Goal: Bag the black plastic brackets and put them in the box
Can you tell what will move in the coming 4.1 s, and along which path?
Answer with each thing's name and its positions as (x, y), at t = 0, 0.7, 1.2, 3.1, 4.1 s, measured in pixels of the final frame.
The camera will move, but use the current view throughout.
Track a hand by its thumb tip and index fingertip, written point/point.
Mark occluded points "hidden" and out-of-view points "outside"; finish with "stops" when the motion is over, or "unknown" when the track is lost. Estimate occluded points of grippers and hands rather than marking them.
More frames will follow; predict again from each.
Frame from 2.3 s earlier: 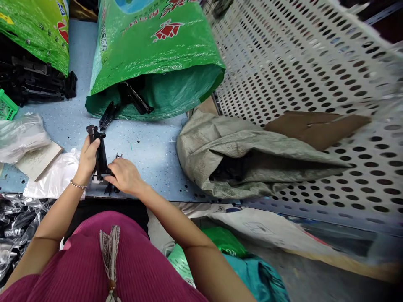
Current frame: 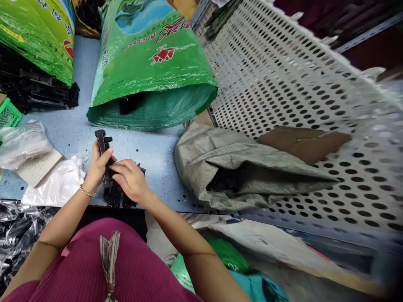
black plastic bracket: (105, 155) (102, 163) (109, 179) stops
black plastic bracket: hidden hidden (127, 103) (99, 185) (84, 188)
left hand: (113, 149)/(105, 141) (101, 153)/(104, 159) (107, 173)/(106, 166) unknown
right hand: (117, 169)/(113, 163) (105, 186)/(111, 183) (121, 110)/(127, 111) (102, 209)/(102, 191) (88, 203)/(81, 203)

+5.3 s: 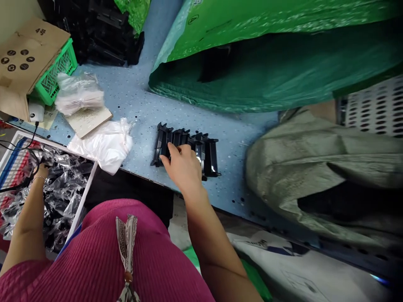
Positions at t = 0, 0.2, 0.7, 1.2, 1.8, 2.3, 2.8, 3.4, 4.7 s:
black plastic bracket: (197, 151) (197, 151) (197, 151) (197, 151) (197, 151) (197, 151) (197, 151) (197, 151) (188, 155)
black plastic bracket: (181, 139) (181, 139) (181, 139) (181, 139) (181, 139) (179, 153) (150, 144) (142, 152) hidden
black plastic bracket: (162, 144) (161, 144) (164, 136) (139, 142) (103, 162) hidden hidden hidden hidden
small clear plastic bag: hidden hidden (112, 150) (113, 150) (101, 159) hidden hidden hidden hidden
right hand: (163, 155)/(168, 144) (165, 157)/(165, 145) (164, 150)/(162, 144) (134, 158)/(132, 158) (116, 184)/(110, 175) (186, 144)/(169, 138) (152, 152)/(148, 148) (137, 163)/(131, 167) (187, 167)/(192, 165)

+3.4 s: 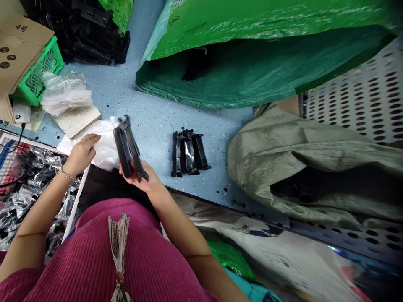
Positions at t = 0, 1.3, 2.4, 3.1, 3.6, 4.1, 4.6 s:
black plastic bracket: (184, 154) (174, 151) (129, 151) (117, 159) (29, 194) hidden hidden
black plastic bracket: (200, 152) (200, 152) (200, 152) (200, 152) (200, 152) (184, 146) (139, 131)
small clear plastic bag: hidden hidden (104, 145) (109, 151) (28, 192) hidden hidden
right hand: (126, 161)/(121, 165) (174, 163)/(179, 160) (126, 162)/(125, 163) (118, 166)/(118, 170) (169, 155)/(167, 147) (182, 158)/(182, 157) (136, 145)/(131, 147)

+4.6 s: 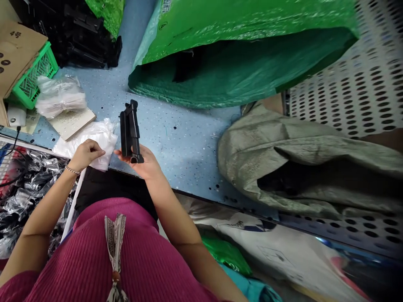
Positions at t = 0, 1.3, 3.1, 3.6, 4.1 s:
black plastic bracket: (130, 132) (132, 145) hidden hidden hidden
left hand: (103, 151)/(100, 153) (91, 151)/(100, 142) unknown
right hand: (129, 145)/(125, 147) (126, 157)/(119, 159) (104, 176)/(106, 174) (100, 171)/(104, 170) (102, 170)/(109, 168)

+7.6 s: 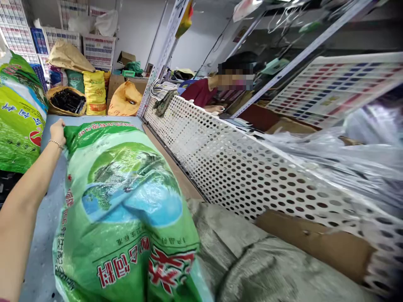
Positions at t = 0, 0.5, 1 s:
green woven sack with red logo: hidden (138, 231) (173, 236)

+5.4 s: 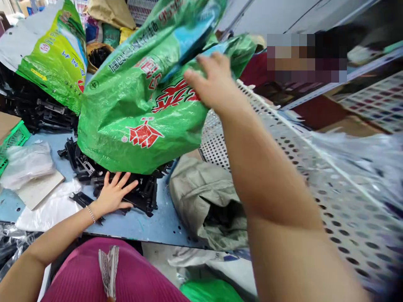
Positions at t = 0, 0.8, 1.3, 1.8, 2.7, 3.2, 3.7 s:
green woven sack with red logo: (151, 96) (129, 101) (132, 109) stops
black plastic bracket: hidden hidden hidden hidden (163, 214) (112, 220) (111, 212)
left hand: (130, 205)/(137, 182) (125, 176)/(134, 160) (107, 200)/(118, 184) (105, 184)/(112, 169) (96, 175)/(95, 167) (115, 212)/(117, 197) (116, 203)/(113, 186)
right hand: (184, 75)/(203, 57) (176, 87)/(169, 93) (133, 198)/(131, 186) (136, 180)/(131, 172) (159, 212)/(161, 200) (121, 209)/(122, 206) (124, 222)/(122, 219)

